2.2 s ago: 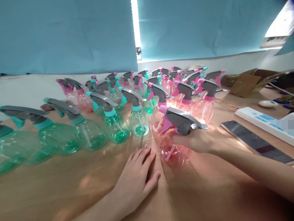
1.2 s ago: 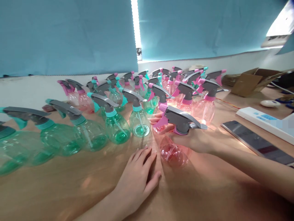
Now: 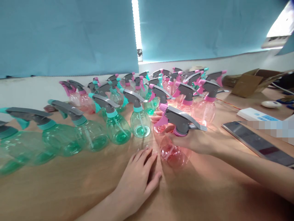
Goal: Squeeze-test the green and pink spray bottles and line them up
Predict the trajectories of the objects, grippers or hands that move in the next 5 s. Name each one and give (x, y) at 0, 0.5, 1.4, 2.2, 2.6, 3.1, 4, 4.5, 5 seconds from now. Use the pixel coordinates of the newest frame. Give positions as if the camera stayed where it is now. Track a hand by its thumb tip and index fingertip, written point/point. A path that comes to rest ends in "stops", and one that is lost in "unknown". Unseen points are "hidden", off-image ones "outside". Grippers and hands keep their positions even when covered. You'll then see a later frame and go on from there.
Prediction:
pink spray bottle: hidden hidden (178, 141) (181, 144) (219, 148) (232, 119) (244, 92) (228, 108) (228, 108)
left hand: (157, 172)/(159, 154) (158, 172)/(159, 154) (158, 171)/(159, 154) (158, 171)/(158, 154) (160, 170)/(161, 155) (210, 160)/(208, 145) (224, 147)/(220, 135) (219, 146)/(220, 136) (125, 162)/(130, 151)

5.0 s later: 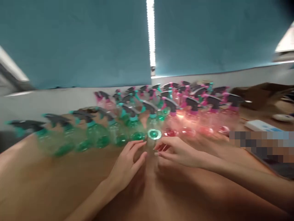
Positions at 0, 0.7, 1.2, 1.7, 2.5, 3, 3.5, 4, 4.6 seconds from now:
green spray bottle: (50, 140) (50, 140) (48, 149) (49, 180) (167, 158) (181, 146) stops
left hand: (144, 153)/(147, 145) (46, 152)/(30, 148) (56, 147)/(45, 143) unknown
right hand: (159, 154)/(155, 153) (44, 174)/(43, 165) (52, 170)/(54, 158) (54, 187)/(64, 162) (161, 150)/(155, 138) (178, 139)/(164, 125) (177, 139)/(167, 130) (180, 141)/(184, 136) (174, 140)/(164, 132)

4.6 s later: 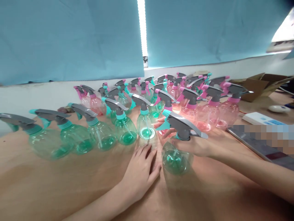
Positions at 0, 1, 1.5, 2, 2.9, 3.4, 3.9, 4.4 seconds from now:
right hand: (171, 142)/(158, 133) (169, 142)/(154, 125) (167, 141)/(161, 139) unknown

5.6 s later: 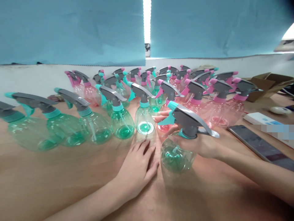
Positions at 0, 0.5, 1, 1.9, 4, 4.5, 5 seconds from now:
right hand: (171, 135)/(164, 129) (171, 137)/(157, 123) (170, 137)/(166, 133) unknown

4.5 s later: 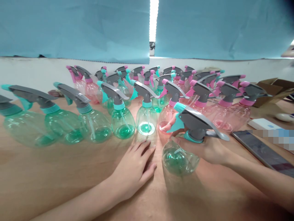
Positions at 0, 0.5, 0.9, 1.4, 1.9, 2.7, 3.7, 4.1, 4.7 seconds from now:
right hand: (175, 136)/(172, 133) (174, 140)/(171, 138) (171, 139)/(160, 128) (171, 138)/(162, 126) (171, 137)/(163, 127) (171, 137)/(159, 121) (173, 137)/(172, 137) unknown

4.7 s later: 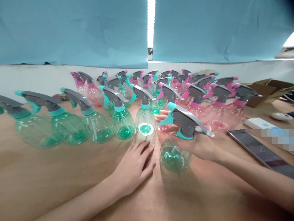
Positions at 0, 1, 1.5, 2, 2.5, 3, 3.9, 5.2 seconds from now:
green spray bottle: (178, 147) (174, 147) (130, 167) (15, 171) (21, 140) (28, 136) (18, 139) (18, 139)
green spray bottle: (33, 126) (33, 126) (33, 126) (33, 126) (33, 126) (32, 138) (39, 177) (175, 155)
left hand: (154, 161)/(156, 148) (155, 170)/(157, 153) (118, 212)/(114, 163) outside outside (4, 150)/outside outside (171, 173)/(166, 137)
right hand: (168, 136)/(158, 115) (160, 138)/(153, 124) (84, 171)/(93, 164) outside outside/(37, 129) (4, 154)/(42, 124) (25, 209)/(55, 168) unknown

